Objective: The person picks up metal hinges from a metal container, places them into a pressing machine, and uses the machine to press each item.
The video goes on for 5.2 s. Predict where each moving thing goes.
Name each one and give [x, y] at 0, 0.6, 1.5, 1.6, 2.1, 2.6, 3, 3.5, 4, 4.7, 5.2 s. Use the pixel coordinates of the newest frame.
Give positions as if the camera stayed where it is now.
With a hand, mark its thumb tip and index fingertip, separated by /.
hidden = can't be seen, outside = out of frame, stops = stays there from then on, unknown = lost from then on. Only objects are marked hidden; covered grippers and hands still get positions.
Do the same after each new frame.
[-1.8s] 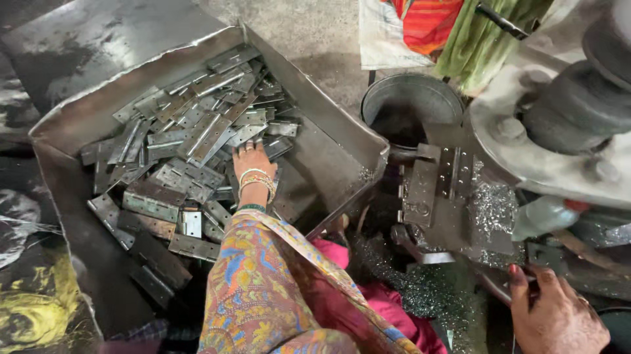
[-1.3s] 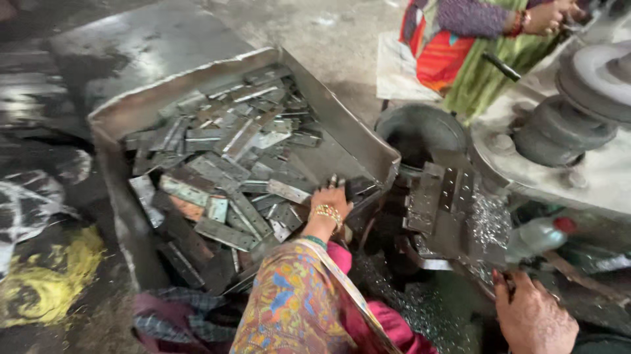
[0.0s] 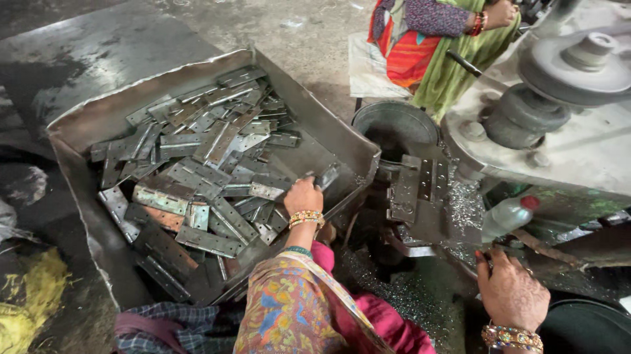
bent metal press lever: [463, 264] [464, 265] [474, 252] [469, 252] [462, 252] [454, 267] [456, 275] [452, 274] [452, 256] [442, 271] [442, 267]
steel hinge with holes: [325, 179] [319, 182] [389, 207] [409, 202] [427, 208] [432, 202] [432, 192] [426, 196] stops
left hand: [316, 187]/[312, 181] [310, 189]/[305, 187] [369, 211]/[371, 191] [399, 218]/[401, 197] [425, 241]/[427, 215] [432, 244]/[426, 217] [428, 236]/[425, 209] [416, 229]/[417, 212] [424, 214]/[419, 204] [427, 218]/[422, 206] [426, 214]/[422, 209]
right hand: [479, 257]/[495, 251] [479, 258]/[493, 259] [481, 259]/[493, 263] [480, 257]/[493, 262] [471, 259]/[487, 260] [463, 281]/[480, 304] [462, 294]/[479, 312] [461, 289]/[475, 311] [462, 266]/[481, 289] [457, 289]/[471, 311] [459, 284]/[477, 289]

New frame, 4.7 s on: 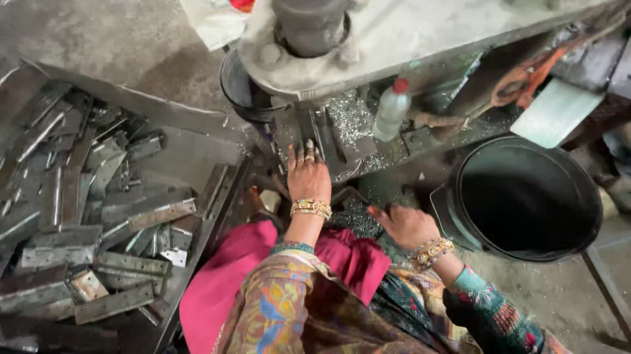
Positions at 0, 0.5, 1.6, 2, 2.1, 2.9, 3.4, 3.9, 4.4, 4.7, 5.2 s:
bent metal press lever: [357, 197] [354, 194] [357, 182] [368, 190] [371, 190] [354, 183] [363, 205] [356, 183] [356, 183] [358, 199] [361, 200]
steel hinge with holes: [312, 136] [310, 131] [302, 118] [322, 162] [333, 139] [312, 141] [309, 136] [307, 125] [309, 131] [304, 143] [307, 130]
left hand: [321, 156]/[314, 145] [318, 152]/[316, 148] [317, 137]/[306, 115] [326, 181]/[326, 168] [332, 156]/[338, 141] [322, 160]/[317, 146] [317, 153]/[311, 135] [321, 144]/[311, 131] [321, 154]/[315, 151] [315, 160]/[314, 159] [317, 143]/[312, 131]
right hand: [372, 208]/[396, 218] [370, 204]/[393, 196] [374, 185]/[385, 172] [379, 166]/[382, 159] [381, 164]/[384, 158] [367, 172]/[385, 179] [382, 213]/[400, 220] [370, 194]/[394, 201] [373, 198]/[398, 210] [372, 209]/[389, 218] [375, 210]/[394, 216]

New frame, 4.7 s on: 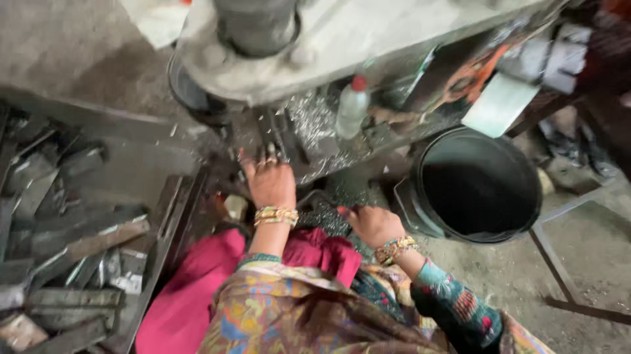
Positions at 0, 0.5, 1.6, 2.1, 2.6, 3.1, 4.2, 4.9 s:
bent metal press lever: [326, 199] [330, 199] [331, 189] [375, 173] [385, 161] [381, 165] [381, 173] [383, 170]
steel hinge with holes: [268, 144] [270, 130] hidden hidden hidden hidden hidden hidden
steel hinge with holes: [171, 205] [171, 205] [154, 187] [158, 193] [154, 181] [154, 175] [146, 162] [145, 178]
left hand: [280, 161]/[280, 160] [282, 144]/[276, 131] [178, 188]/[179, 188] [205, 182]/[179, 166] [213, 170]/[189, 157] [198, 160]/[187, 153] [197, 155]/[189, 146] [202, 167]/[188, 156]
right hand: [341, 208]/[358, 215] [344, 209]/[363, 213] [339, 170]/[350, 164] [379, 154]/[395, 138] [394, 143]/[406, 130] [389, 147]/[402, 136] [391, 152]/[406, 148] [393, 150]/[408, 142]

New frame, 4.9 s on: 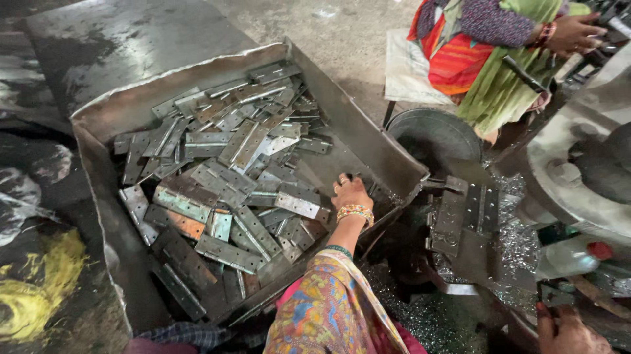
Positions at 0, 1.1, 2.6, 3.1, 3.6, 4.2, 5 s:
bent metal press lever: [513, 317] [494, 309] [474, 294] [482, 303] [479, 298] [475, 315] [473, 314]
steel hinge with holes: [355, 185] [354, 193] [454, 219] [455, 215] [452, 213] [455, 209] [451, 217]
left hand: [364, 197]/[358, 181] [342, 197]/[338, 189] [450, 244]/[449, 232] [453, 233]/[447, 222] [449, 239]/[442, 230] [451, 241]/[445, 230] [448, 242]/[446, 227]
right hand: [541, 308]/[562, 312] [518, 313]/[533, 315] [484, 326]/[499, 349] [496, 320]/[510, 341] [492, 320]/[510, 339] [482, 335]/[504, 330] [498, 349]/[507, 333]

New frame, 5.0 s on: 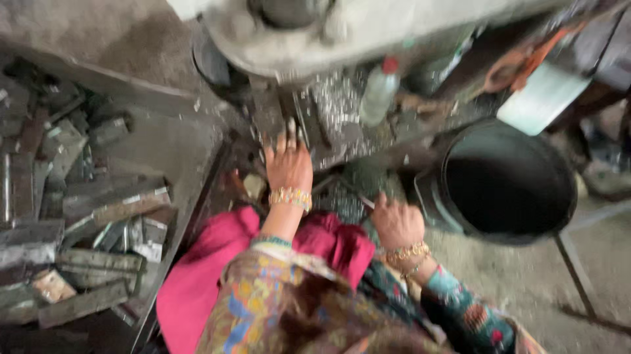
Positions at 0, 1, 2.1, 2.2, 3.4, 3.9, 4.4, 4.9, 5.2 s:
bent metal press lever: [355, 192] [351, 194] [353, 181] [351, 185] [353, 186] [352, 196] [353, 192] [350, 197] [345, 180]
steel hinge with holes: [293, 123] [292, 108] [314, 162] [312, 147] [300, 137] [299, 127] [297, 112] [291, 108] [292, 111]
left hand: [302, 147]/[297, 134] [303, 130]/[300, 118] [312, 170]/[312, 161] [315, 155]/[317, 143] [308, 160]/[303, 147] [310, 152]/[302, 144] [312, 136]/[303, 128] [301, 119]/[294, 102] [303, 128]/[296, 119]
right hand: [382, 206]/[385, 189] [369, 213]/[381, 207] [372, 189]/[378, 189] [372, 189]/[378, 190] [373, 208]/[375, 196] [376, 217]/[377, 197] [378, 213]/[377, 196] [373, 212]/[377, 198] [367, 187]/[373, 191]

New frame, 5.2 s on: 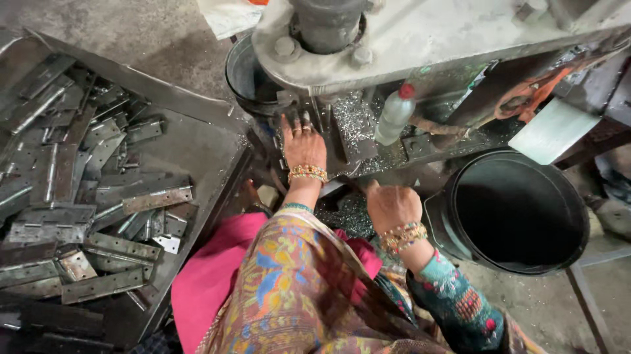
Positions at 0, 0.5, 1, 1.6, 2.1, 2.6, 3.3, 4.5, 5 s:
bent metal press lever: [355, 185] [357, 186] [356, 185] [354, 182] [359, 200] [357, 185] [356, 186] [356, 194] [352, 179]
rust-tinted steel hinge: [158, 199] [158, 199] [158, 199] [158, 199] [158, 199] [158, 199] [158, 199] [176, 184] [276, 150]
left hand: [316, 134]/[310, 126] [312, 133]/[309, 121] [313, 131]/[313, 121] [310, 128]/[308, 118] [311, 132]/[309, 120] [312, 141]/[312, 129] [312, 145]/[311, 140] [198, 176]/[200, 179] [279, 154]/[268, 140]
right hand: [376, 192]/[382, 197] [378, 198]/[381, 192] [378, 194]/[381, 194] [374, 189]/[378, 195] [389, 219]/[388, 199] [378, 195]/[380, 188] [381, 206]/[380, 193] [370, 187]/[380, 184] [364, 179]/[380, 182]

